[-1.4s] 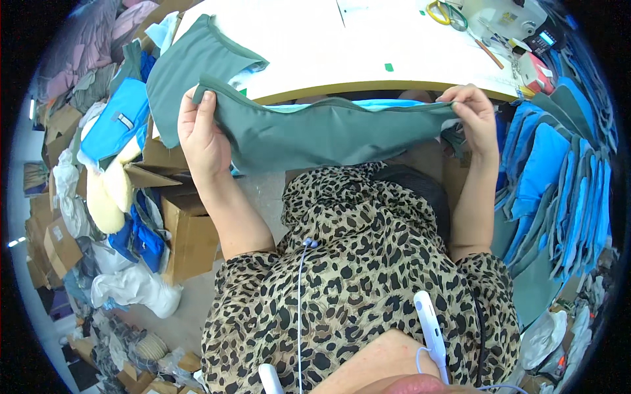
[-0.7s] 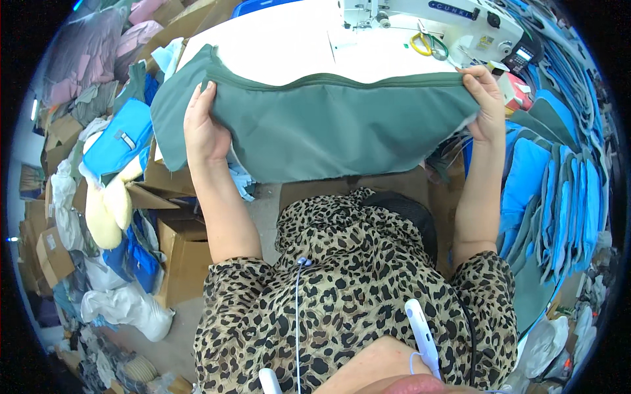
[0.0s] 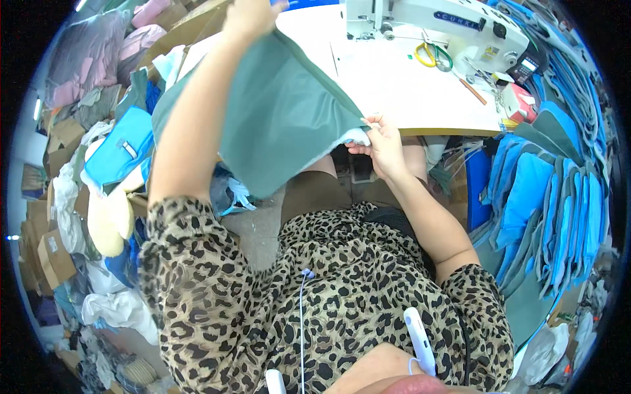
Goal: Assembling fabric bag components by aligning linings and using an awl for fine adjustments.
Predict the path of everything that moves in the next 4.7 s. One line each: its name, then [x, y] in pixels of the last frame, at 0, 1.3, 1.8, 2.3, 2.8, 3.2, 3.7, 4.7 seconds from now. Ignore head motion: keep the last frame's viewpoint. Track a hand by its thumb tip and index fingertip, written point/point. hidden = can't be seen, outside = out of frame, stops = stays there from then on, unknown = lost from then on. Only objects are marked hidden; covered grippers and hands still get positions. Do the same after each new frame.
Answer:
blue and gray-green padded fabric panel: [278, 113] [295, 123] [295, 110] [243, 80] [229, 105] [209, 92] [261, 137] [321, 164]
left hand: outside [382, 174]/[410, 158] [342, 152]/[368, 133] [208, 80]/[219, 67] [225, 132]/[201, 131] [290, 125]/[276, 104] [352, 197]/[336, 158] [315, 139]/[311, 131]
right hand: [370, 118]/[368, 119] [365, 159]/[363, 156] [370, 153]/[361, 151] [324, 135]/[325, 96] [282, 109]/[271, 97] [228, 113]/[207, 126] [350, 143]/[356, 147] [412, 133]/[405, 120]

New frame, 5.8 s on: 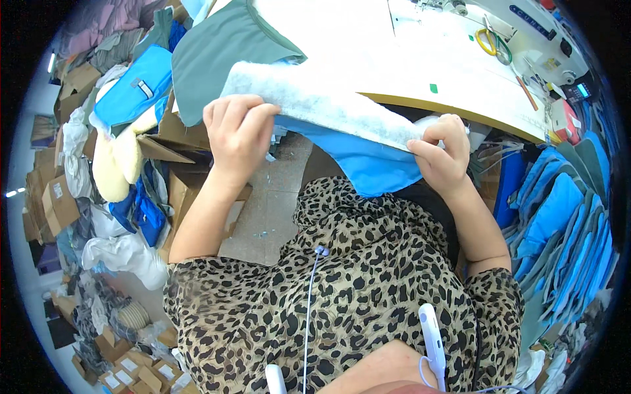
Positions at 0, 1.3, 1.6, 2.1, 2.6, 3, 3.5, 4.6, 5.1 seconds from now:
blue and gray-green padded fabric panel: [335, 133] [335, 53] [335, 53] [335, 53] [335, 53] [332, 56] [335, 58] [340, 64] [345, 62]
orange-handled seam ripper: [525, 92] [525, 92] [525, 92] [525, 92] [521, 87] [519, 102] [431, 128] [430, 135] [447, 131]
left hand: [267, 114]/[273, 110] [480, 171]/[499, 147] [560, 216]/[572, 203] [541, 357]/[549, 355] [435, 284]/[467, 292] [365, 136]/[387, 117] [380, 139]/[393, 131] [392, 128]/[398, 124] [403, 124]/[408, 114]
right hand: [413, 145]/[415, 144] [429, 108]/[426, 103] [424, 111]/[421, 105] [477, 102]/[473, 95] [523, 93]/[525, 91] [520, 109]/[515, 105] [406, 134]/[403, 134] [405, 137]/[402, 135] [419, 127]/[415, 127]

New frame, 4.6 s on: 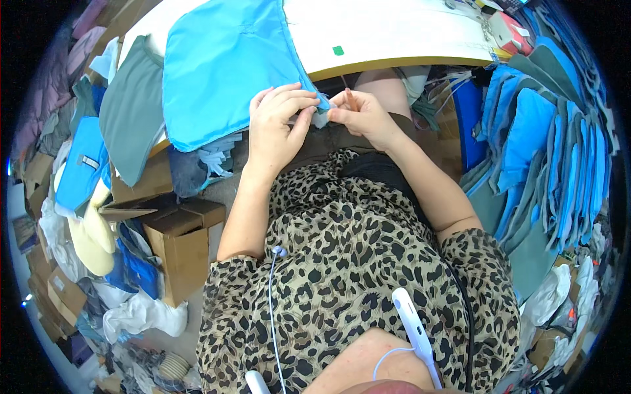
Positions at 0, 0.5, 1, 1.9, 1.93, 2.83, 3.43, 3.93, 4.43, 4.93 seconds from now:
blue and gray-green padded fabric panel: [234, 69] [235, 65] [239, 61] [235, 41] [234, 40] [240, 51] stops
orange-handled seam ripper: [351, 99] [374, 88] [382, 82] [373, 21] [373, 20] [397, 50] [398, 66] [406, 70] [409, 87] [401, 96]
left hand: [309, 108]/[314, 102] [317, 100]/[319, 87] [325, 82]/[327, 86] [318, 41]/[316, 37] [317, 39]/[316, 37] [335, 63]/[335, 60] [347, 65]/[348, 62] [356, 78]/[354, 60] [352, 72]/[351, 60] [356, 71]/[355, 64]
right hand: [328, 111]/[326, 110] [338, 96]/[334, 97] [340, 92]/[341, 92] [327, 45]/[327, 45] [328, 42]/[326, 42] [351, 66]/[350, 61] [364, 77]/[366, 75] [366, 77]/[363, 73] [383, 100]/[376, 98] [372, 111]/[370, 106]

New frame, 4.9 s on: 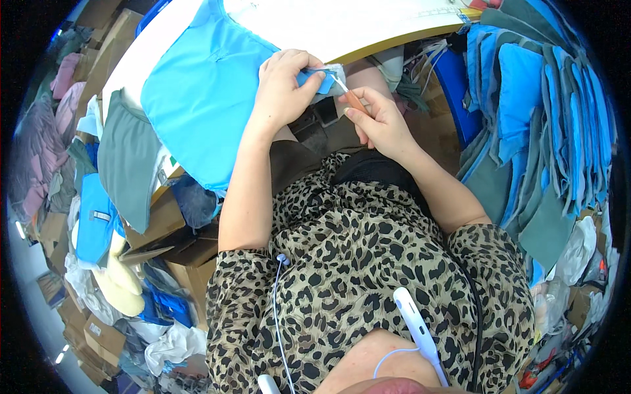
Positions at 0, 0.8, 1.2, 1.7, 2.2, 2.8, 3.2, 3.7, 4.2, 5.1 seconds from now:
orange-handled seam ripper: [354, 100] [354, 102] [352, 101] [352, 100] [351, 100] [378, 63] [347, 93] [348, 92] [347, 92] [363, 68]
left hand: [320, 76]/[318, 69] [319, 69]/[316, 70] [317, 66]/[316, 68] [318, 65]/[316, 67] [318, 65]/[316, 66] [325, 69]/[317, 69] [317, 63]/[314, 66] [317, 65]/[314, 67] [317, 65]/[314, 68] [320, 70]/[314, 71]
right hand: [346, 113]/[344, 107] [344, 113]/[341, 105] [341, 108]/[339, 99] [342, 109]/[339, 101] [340, 108]/[338, 98] [364, 64]/[365, 59] [346, 100]/[339, 88] [346, 101]/[341, 94] [347, 100]/[340, 90] [356, 79]/[354, 65]

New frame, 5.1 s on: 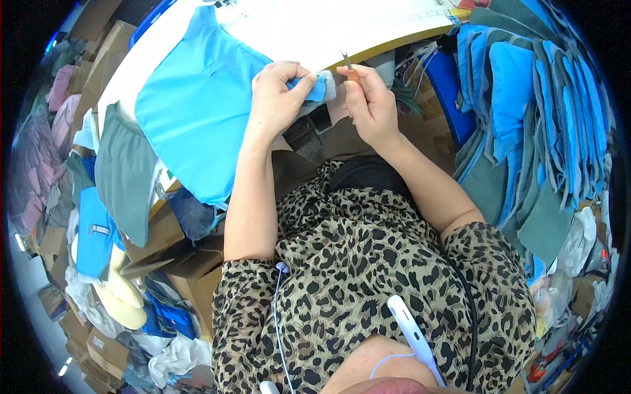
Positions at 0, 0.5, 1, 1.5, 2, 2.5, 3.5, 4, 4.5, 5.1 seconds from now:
orange-handled seam ripper: [353, 76] [338, 99] [342, 97] [338, 99] [338, 97] [339, 98] [341, 99] [340, 100] [347, 90] [340, 101]
right hand: [347, 87]/[343, 73] [337, 108]/[333, 99] [340, 105]/[335, 95] [341, 105]/[329, 92] [336, 105]/[334, 91] [379, 59]/[373, 52] [342, 106]/[335, 96] [339, 109]/[335, 100] [343, 101]/[338, 90] [340, 111]/[334, 104]

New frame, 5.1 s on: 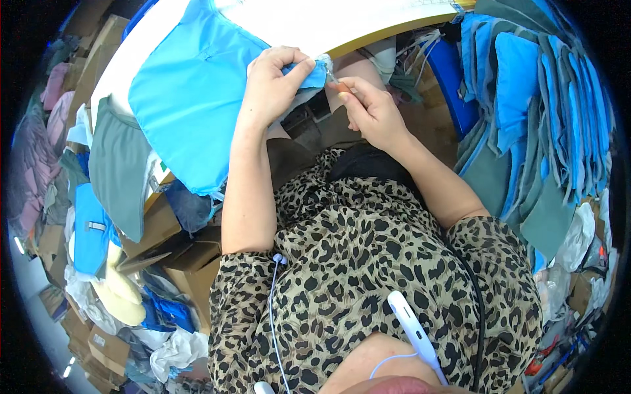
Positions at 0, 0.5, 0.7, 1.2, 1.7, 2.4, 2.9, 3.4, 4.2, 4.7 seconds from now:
blue and gray-green padded fabric panel: [196, 88] [196, 89] [194, 92] [188, 95] [187, 97] [188, 97] [190, 98] [190, 100] [194, 100] [188, 98]
orange-handled seam ripper: [341, 87] [355, 73] [350, 70] [320, 62] [298, 83] [296, 85] [298, 83] [296, 86] [328, 45] [308, 84]
right hand: [341, 97]/[335, 90] [351, 80]/[345, 70] [327, 79]/[328, 73] [306, 75]/[287, 72] [302, 92]/[301, 86] [301, 92]/[297, 86] [301, 91]/[297, 85] [296, 96]/[294, 84] [319, 51]/[316, 48] [305, 91]/[294, 70]

